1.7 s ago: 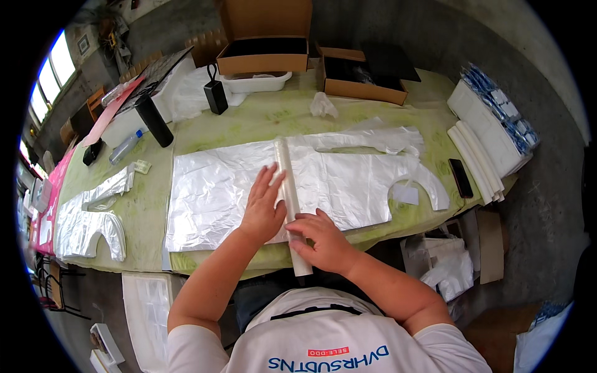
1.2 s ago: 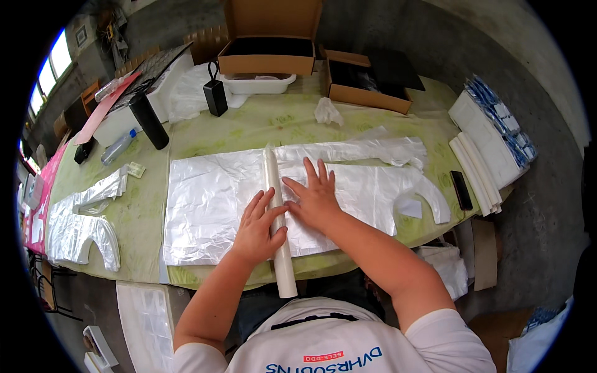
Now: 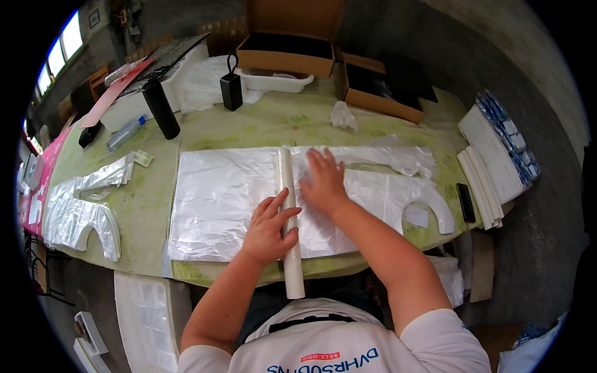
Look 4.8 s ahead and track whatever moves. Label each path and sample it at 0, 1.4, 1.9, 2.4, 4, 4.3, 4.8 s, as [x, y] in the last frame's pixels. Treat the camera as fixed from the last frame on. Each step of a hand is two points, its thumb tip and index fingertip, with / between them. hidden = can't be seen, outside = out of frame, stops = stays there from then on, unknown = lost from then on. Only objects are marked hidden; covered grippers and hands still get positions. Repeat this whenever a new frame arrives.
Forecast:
long white rolling tube: [290, 221] [251, 217] [187, 223] [165, 220] [308, 254] [307, 251] [316, 253]
thin white plastic apron: [236, 201] [217, 202] [188, 213] [166, 210] [300, 244] [299, 241] [309, 243]
left hand: [294, 232]/[297, 211] [265, 240]/[266, 228] [203, 229]/[178, 202] [173, 225]/[155, 197] [300, 243]/[299, 226] [253, 167]/[248, 159] [276, 187]/[268, 186]
right hand: [298, 186]/[305, 160] [244, 296]/[243, 292] [286, 308]/[284, 305] [291, 306]/[287, 302] [329, 280]/[318, 272] [332, 281]/[324, 271] [337, 284]/[333, 270]

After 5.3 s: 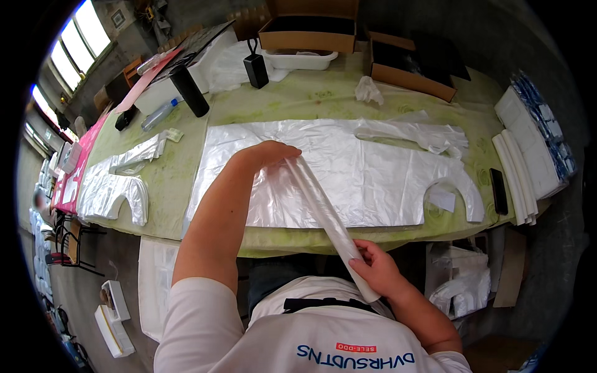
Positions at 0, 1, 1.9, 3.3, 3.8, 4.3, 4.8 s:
long white rolling tube: [334, 227] [337, 233] [383, 219] [357, 147] stops
thin white plastic apron: [327, 215] [325, 207] [303, 190] [311, 199] [306, 197] [304, 188] [305, 186]
left hand: [300, 153]/[293, 160] [292, 149]/[292, 151] [307, 247]/[318, 197] [302, 173]/[297, 142] [303, 224]/[312, 205] [299, 198]/[279, 165] [319, 213]/[309, 173]
right hand: [348, 263]/[350, 244] [346, 276]/[352, 259] [410, 275]/[416, 252] [335, 246]/[318, 234] [318, 229]/[318, 210] [315, 187]/[321, 189] [316, 181]/[321, 180]

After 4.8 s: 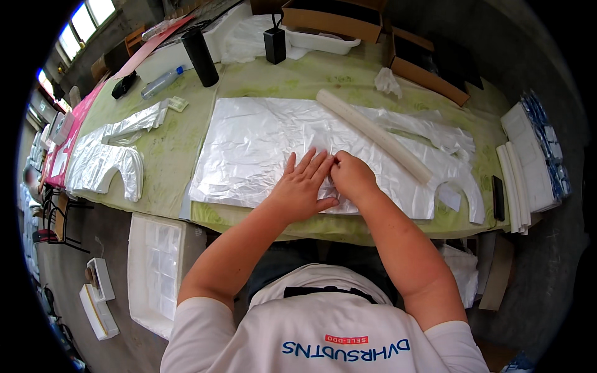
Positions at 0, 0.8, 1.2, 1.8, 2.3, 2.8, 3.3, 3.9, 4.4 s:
thin white plastic apron: [320, 170] [318, 186] [330, 199] [328, 188] [330, 188] [324, 186] [325, 262] [290, 261] [139, 285]
left hand: [332, 198]/[327, 157] [334, 214]/[319, 167] [309, 218]/[331, 195] [312, 195]/[309, 195] [338, 207]/[333, 168] [312, 245]/[315, 238] [318, 245]/[319, 242] [272, 260]/[273, 256] [132, 283]/[133, 276]
right hand: [332, 166]/[336, 165] [330, 195]/[333, 187] [352, 218]/[350, 204] [337, 190]/[345, 193] [337, 184]/[342, 169] [335, 197]/[336, 174] [330, 251]/[331, 236] [325, 257]/[325, 247] [317, 259]/[316, 254]

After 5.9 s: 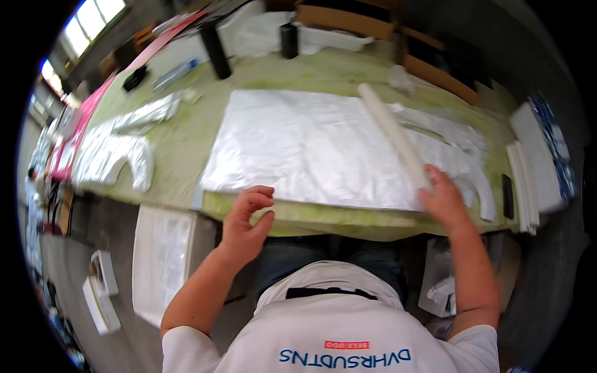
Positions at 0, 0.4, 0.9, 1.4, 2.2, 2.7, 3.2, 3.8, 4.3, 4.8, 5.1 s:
long white rolling tube: [396, 137] [379, 170] [361, 171] [361, 171] [361, 171] [359, 170] [331, 172] [326, 167] [323, 168] stops
thin white plastic apron: [345, 149] [345, 149] [372, 157] [375, 163] [291, 143] [290, 145] [281, 146] [278, 145] [279, 143] [277, 143] [273, 141]
left hand: [270, 215]/[270, 205] [388, 212]/[399, 189] [424, 196]/[422, 185] [423, 168]/[419, 169] [292, 134]/[285, 106] [347, 164]/[357, 138] [346, 179]/[354, 155] [334, 175]/[336, 147] [324, 175]/[327, 147] [293, 184]/[296, 173] [325, 153]/[336, 145]
right hand: [424, 193]/[428, 169] [378, 234]/[394, 207] [402, 255]/[406, 243] [434, 200]/[439, 185] [418, 195]/[422, 182] [357, 224]/[356, 206] [370, 162]/[378, 139] [342, 141]/[350, 108] [352, 149]/[354, 132] [290, 174]/[292, 157] [287, 174]/[285, 156]

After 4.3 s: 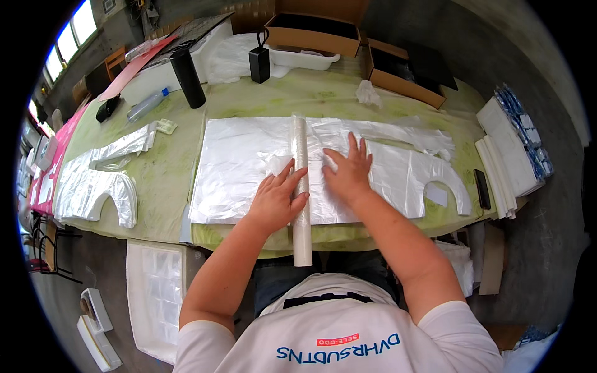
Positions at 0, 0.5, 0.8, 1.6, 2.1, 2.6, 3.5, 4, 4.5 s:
long white rolling tube: [300, 189] [299, 188] [297, 189] [226, 190] [192, 181] [287, 226] [293, 231] [303, 224] [344, 222]
thin white plastic apron: [254, 168] [254, 168] [250, 167] [226, 178] [201, 167] [288, 214] [292, 219] [300, 214] [341, 210]
left hand: [304, 196]/[303, 170] [274, 208]/[276, 197] [303, 177]/[312, 168] [223, 203]/[224, 170] [199, 210]/[176, 182] [293, 246]/[272, 218] [312, 274]/[281, 246] [325, 257]/[307, 226] [318, 158]/[306, 147]
right hand: [326, 168]/[326, 152] [271, 200]/[271, 183] [268, 200]/[264, 183] [322, 264]/[317, 260] [335, 266]/[331, 262] [326, 251]/[313, 245] [311, 263]/[311, 270] [327, 258]/[325, 243] [367, 267]/[369, 249]

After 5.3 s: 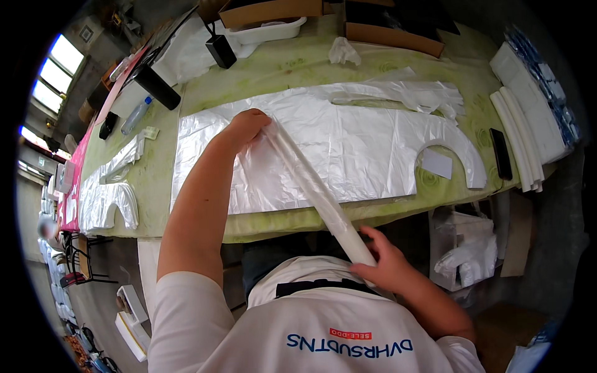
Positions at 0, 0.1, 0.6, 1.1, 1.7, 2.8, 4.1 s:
long white rolling tube: [326, 207] [343, 224] [400, 237] [339, 116] stops
thin white plastic apron: [312, 186] [310, 181] [294, 163] [295, 169] [299, 179] [305, 191] [311, 191]
left hand: [268, 119]/[268, 122] [269, 123]/[266, 122] [296, 183]/[293, 139] [294, 230]/[319, 197] [315, 191]/[311, 153] [300, 226]/[316, 197] [310, 228]/[314, 187]
right hand: [353, 271]/[364, 232] [380, 296]/[385, 264] [418, 294]/[426, 269] [384, 145]/[380, 117] [316, 223]/[313, 234] [332, 242]/[315, 226] [322, 221]/[324, 200]

